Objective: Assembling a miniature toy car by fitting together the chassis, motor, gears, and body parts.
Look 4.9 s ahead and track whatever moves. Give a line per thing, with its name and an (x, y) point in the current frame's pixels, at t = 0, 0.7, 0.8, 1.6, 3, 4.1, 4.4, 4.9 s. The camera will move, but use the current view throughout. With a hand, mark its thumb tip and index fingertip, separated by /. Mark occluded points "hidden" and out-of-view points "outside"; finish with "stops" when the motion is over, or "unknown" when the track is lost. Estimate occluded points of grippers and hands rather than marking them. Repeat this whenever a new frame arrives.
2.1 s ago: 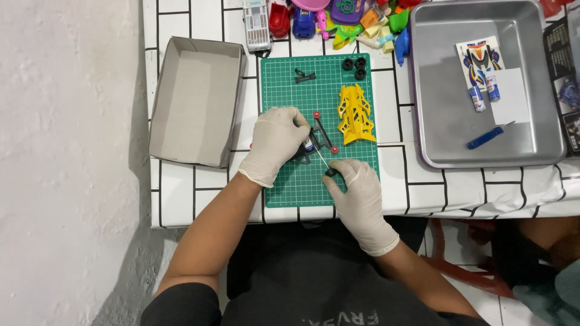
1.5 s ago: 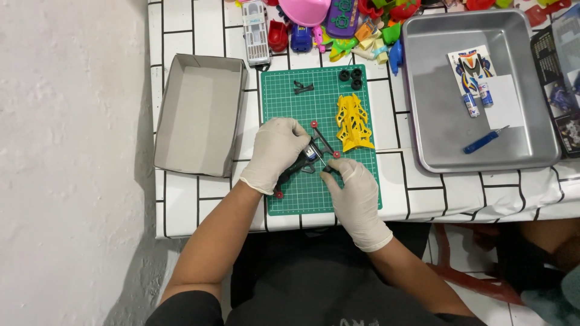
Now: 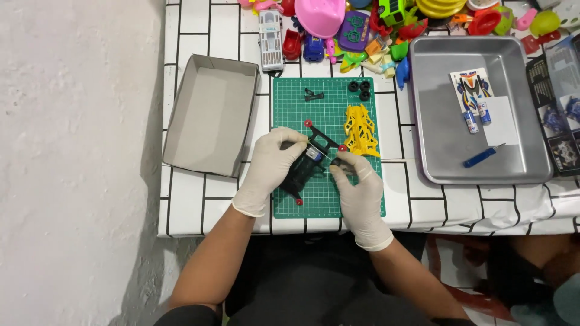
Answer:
black toy car chassis with red rollers: (304, 166) (306, 120) (311, 116) (318, 126) (320, 151) (310, 81) (299, 92) (295, 94)
black wheel with metal axle: (337, 163) (340, 101) (340, 92) (339, 104) (349, 137) (323, 117) (315, 124) (311, 125)
left hand: (305, 143)/(307, 138) (304, 101)/(298, 83) (306, 100)/(299, 81) (312, 111)/(307, 99) (328, 127)/(327, 111) (306, 84)/(317, 68) (321, 87)/(314, 67) (316, 92)/(310, 73)
right hand: (331, 168)/(339, 153) (339, 104)/(345, 90) (339, 98)/(345, 82) (338, 106)/(341, 93) (338, 117)/(338, 116) (342, 98)/(347, 95) (333, 107)/(335, 103) (328, 109)/(333, 107)

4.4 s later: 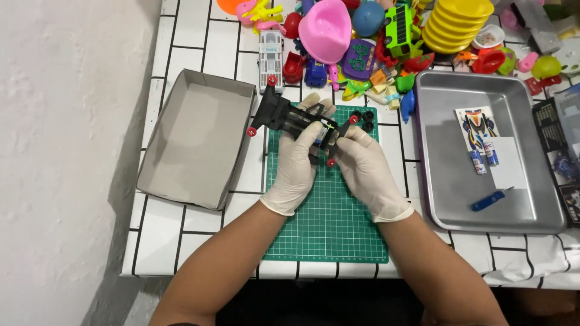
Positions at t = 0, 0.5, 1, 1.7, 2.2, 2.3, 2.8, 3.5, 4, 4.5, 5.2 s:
black wheel with metal axle: (314, 158) (310, 159) (306, 159) (305, 156) (304, 151) (302, 152) (292, 157) hidden hidden hidden hidden
left hand: (325, 120)/(318, 97) (318, 124)/(312, 103) (314, 125)/(311, 104) (303, 120)/(312, 103) (307, 125)/(318, 102) (310, 125)/(318, 99) (277, 112)/(313, 103) (293, 108)/(320, 108) (301, 110)/(327, 113) (306, 113)/(331, 115) (307, 113)/(332, 117)
right hand: (335, 141)/(338, 137) (330, 142)/(335, 140) (323, 146)/(329, 141) (318, 154)/(339, 116) (307, 162)/(330, 127) (308, 161)/(332, 127) (329, 151)/(335, 132) (324, 153)/(325, 141) (338, 146)/(332, 144) (329, 150)/(330, 152) (332, 148)/(329, 153)

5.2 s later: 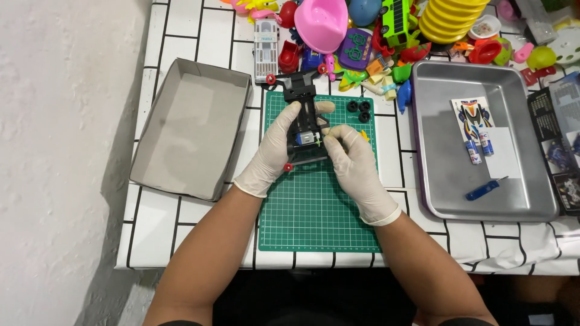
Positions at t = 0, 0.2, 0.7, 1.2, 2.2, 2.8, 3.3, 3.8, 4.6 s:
black toy wheel: (364, 118) (368, 119) (377, 120) (331, 128) (328, 133) (328, 133) (328, 136) stops
left hand: (303, 101)/(329, 105) (294, 97)/(322, 101) (292, 96)/(324, 105) (296, 99)/(322, 103) (298, 99)/(322, 104) (300, 100)/(322, 104) (304, 103)/(321, 105) (308, 106)/(323, 108) (310, 106)/(326, 109)
right hand: (328, 138)/(326, 143) (349, 119)/(342, 116) (362, 119)/(369, 116) (331, 136)/(330, 119) (322, 140)/(324, 123) (326, 138)/(326, 124) (324, 140)/(324, 129) (325, 142)/(327, 129) (325, 144)/(327, 134)

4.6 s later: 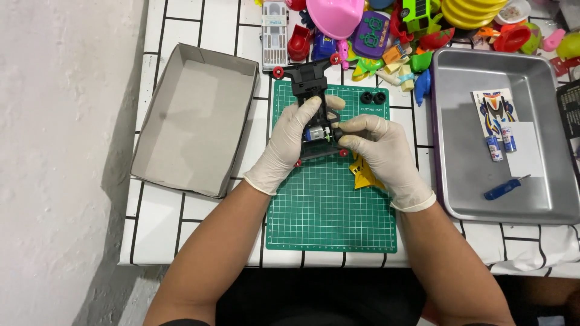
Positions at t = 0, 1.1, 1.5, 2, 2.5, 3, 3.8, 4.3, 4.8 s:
black toy car chassis with red rollers: (314, 110) (317, 103) (318, 104) (319, 105) (318, 105) (317, 105) (318, 105) (322, 114) (326, 120)
black toy wheel: (338, 134) (343, 127) (345, 129) (345, 130) (345, 131) (344, 133) (346, 133) (339, 143) (341, 148)
left hand: (323, 98)/(340, 101) (334, 97)/(345, 93) (328, 103)/(343, 92) (330, 99)/(342, 90) (329, 99)/(341, 91) (327, 104)/(337, 92) (329, 101)/(340, 90) (340, 115)/(336, 99) (335, 112)/(335, 98)
right hand: (338, 139)/(340, 128) (339, 133)/(340, 119) (344, 130)/(338, 124) (350, 130)/(342, 130) (349, 124)/(335, 128) (356, 128)/(347, 139) (364, 135)/(345, 133) (397, 114)/(379, 105) (383, 114)/(365, 93)

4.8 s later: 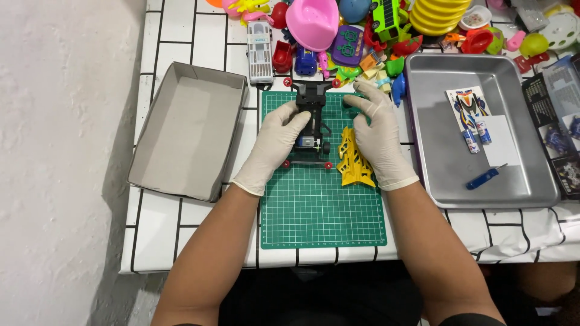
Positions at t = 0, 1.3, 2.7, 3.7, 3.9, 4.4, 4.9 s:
black toy car chassis with red rollers: (310, 122) (308, 119) (310, 125) (318, 127) (319, 127) (322, 130) (326, 130)
black toy wheel: (326, 148) (325, 148) (325, 157) (330, 156) (331, 155) (335, 157) (342, 152)
black wheel with metal axle: (360, 97) (347, 111) (367, 113) (349, 108) (345, 109) (340, 112) (343, 104)
left hand: (318, 114)/(317, 103) (314, 107)/(314, 97) (317, 115)/(320, 109) (326, 119)/(326, 108) (327, 120)/(327, 108) (330, 122)/(333, 113) (332, 119)/(332, 108)
right hand: (364, 115)/(345, 97) (345, 111)/(344, 101) (375, 111)/(362, 108) (349, 109)/(351, 97) (343, 113)/(347, 100) (342, 117)/(348, 104) (334, 119)/(347, 104)

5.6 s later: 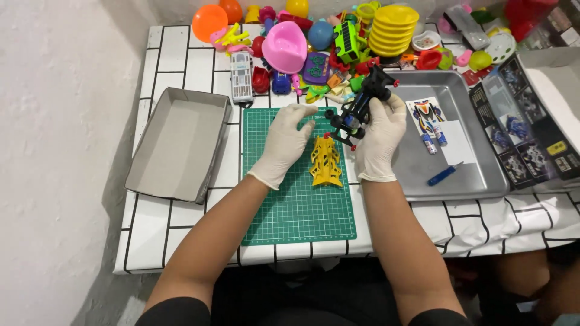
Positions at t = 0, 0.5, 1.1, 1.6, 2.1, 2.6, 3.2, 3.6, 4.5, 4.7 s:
black toy car chassis with red rollers: (360, 107) (358, 105) (300, 114) (295, 123) (294, 127) (294, 126) (293, 128) stops
black wheel with metal axle: (330, 115) (333, 122) (289, 141) (284, 148) (281, 151) stops
black toy wheel: (359, 133) (355, 134) (316, 135) hidden hidden hidden hidden hidden hidden hidden
black wheel with metal axle: (384, 94) (378, 95) (313, 91) (310, 101) (308, 105) (311, 104) (308, 106) stops
black toy wheel: hidden (324, 106) (272, 112) stops
left hand: (314, 121)/(317, 111) (326, 113)/(325, 102) (268, 110)/(274, 102) (268, 111)/(271, 110) (266, 111)/(265, 115) (271, 113)/(268, 115) (274, 114)/(270, 114) (275, 115)/(271, 115) stops
right hand: (371, 99)/(384, 95) (366, 98)/(379, 95) (302, 101)/(309, 90) (298, 110)/(309, 100) (299, 113)/(310, 106) (301, 112)/(312, 105) (300, 114)/(309, 107) (300, 117)/(308, 110) stops

